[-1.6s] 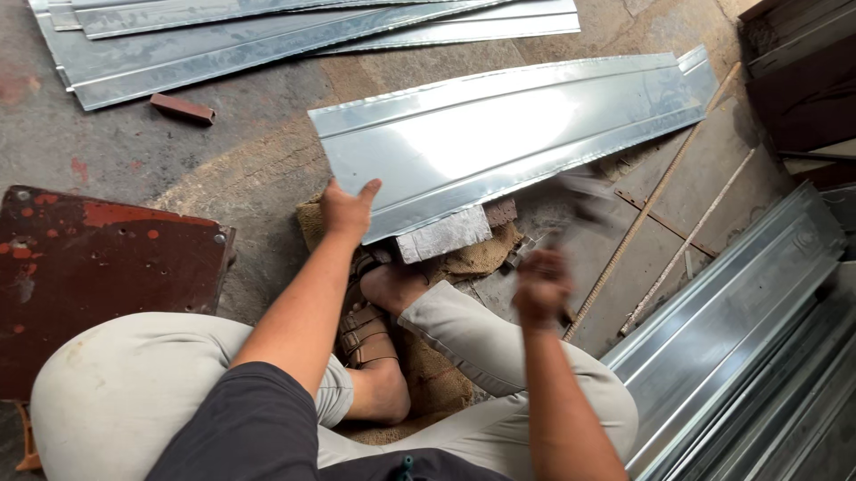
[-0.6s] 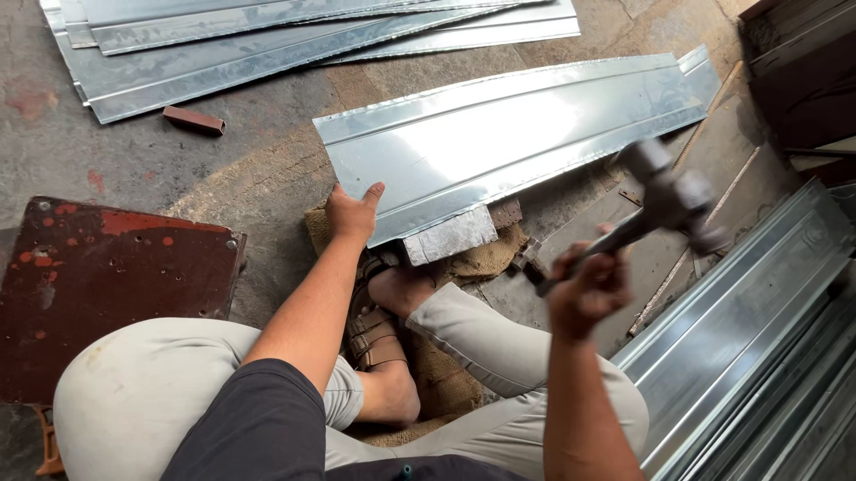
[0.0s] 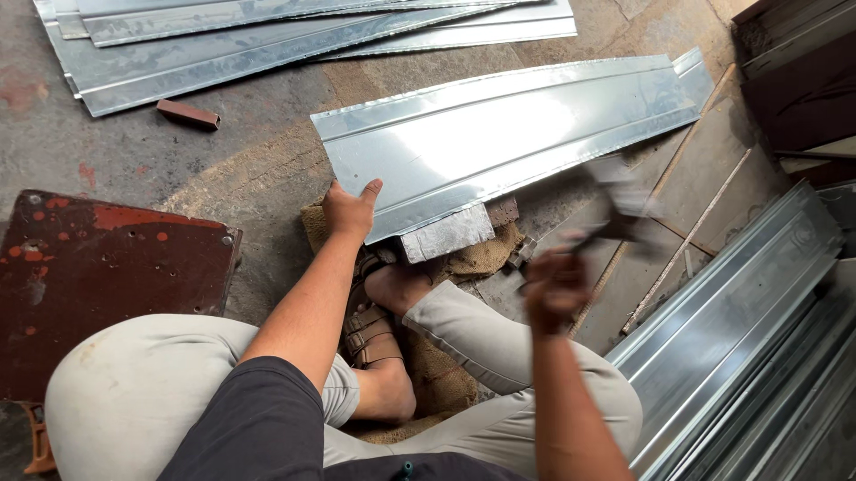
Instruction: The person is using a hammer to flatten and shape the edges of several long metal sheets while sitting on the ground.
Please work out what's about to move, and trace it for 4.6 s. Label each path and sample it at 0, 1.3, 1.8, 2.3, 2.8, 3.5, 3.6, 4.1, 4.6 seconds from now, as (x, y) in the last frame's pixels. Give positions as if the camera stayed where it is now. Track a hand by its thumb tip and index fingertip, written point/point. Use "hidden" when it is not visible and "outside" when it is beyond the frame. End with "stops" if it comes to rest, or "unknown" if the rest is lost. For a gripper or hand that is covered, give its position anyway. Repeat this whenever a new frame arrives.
ball-peen hammer: (605, 224) (479, 224) (505, 216) (490, 233) (532, 235) (480, 229) (523, 209) (472, 230) (460, 246)
long ribbed galvanized metal sheet: (516, 140) (521, 142) (519, 140) (524, 135) (524, 136) (526, 135) (527, 134) stops
right hand: (551, 253)/(554, 240) (483, 257)/(483, 251) (501, 240)/(494, 242) (488, 258)/(493, 248) (504, 262)/(508, 261) (485, 257)/(482, 256) (521, 246)/(508, 251) (484, 263)/(486, 252) (475, 268)/(475, 262)

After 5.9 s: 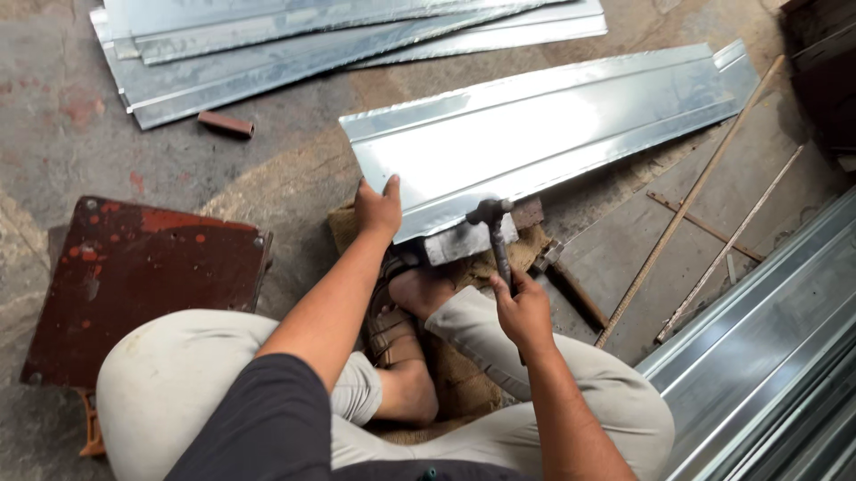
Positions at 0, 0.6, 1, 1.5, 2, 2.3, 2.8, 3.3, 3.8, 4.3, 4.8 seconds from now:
ball-peen hammer: (498, 243) (543, 235) (732, 240) (744, 282) (690, 247) (480, 246) (460, 255) (458, 253) (509, 253) (560, 261) (569, 256)
long ribbed galvanized metal sheet: (550, 135) (560, 125) (575, 119) (560, 113) stops
left hand: (396, 177)/(380, 181) (372, 144)/(348, 143) (409, 140)/(379, 146) (408, 137)/(381, 145) (414, 136)/(390, 149) stops
right hand: (495, 274)/(502, 269) (537, 272)/(535, 267) (696, 249)/(671, 251) (526, 245)/(529, 244) (726, 255)/(708, 235) (488, 267)/(492, 265) (472, 282)/(476, 274) (466, 272)/(473, 267) (492, 267)/(496, 256) (520, 267)/(523, 264) (531, 272)/(531, 265)

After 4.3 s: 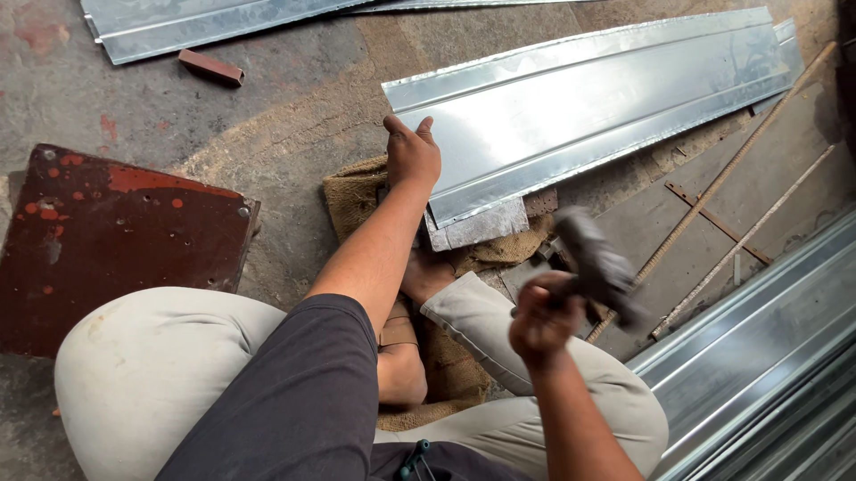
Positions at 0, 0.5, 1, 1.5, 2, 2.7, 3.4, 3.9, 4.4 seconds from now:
ball-peen hammer: (578, 281) (590, 280) (595, 256) (556, 235) (511, 238) (617, 253) (518, 242) (650, 250) (717, 315)
long ribbed galvanized metal sheet: (593, 108) (591, 109) (589, 108) (592, 114) (591, 102) (575, 116) (559, 122) (538, 128) (538, 132)
left hand: (428, 119)/(401, 126) (426, 118)/(400, 127) (426, 116)/(399, 121) (426, 121)/(396, 126) (421, 123)/(381, 122) (396, 125)/(360, 125) (389, 127)/(356, 119) (356, 132)/(305, 120) (360, 134)/(313, 129)
right hand: (533, 283)/(536, 278) (546, 292)/(546, 282) (572, 290)/(556, 267) (544, 264)/(532, 252) (517, 258)/(506, 271) (590, 269)/(582, 253) (521, 252)/(513, 262) (627, 283)/(599, 292) (666, 322)/(647, 293)

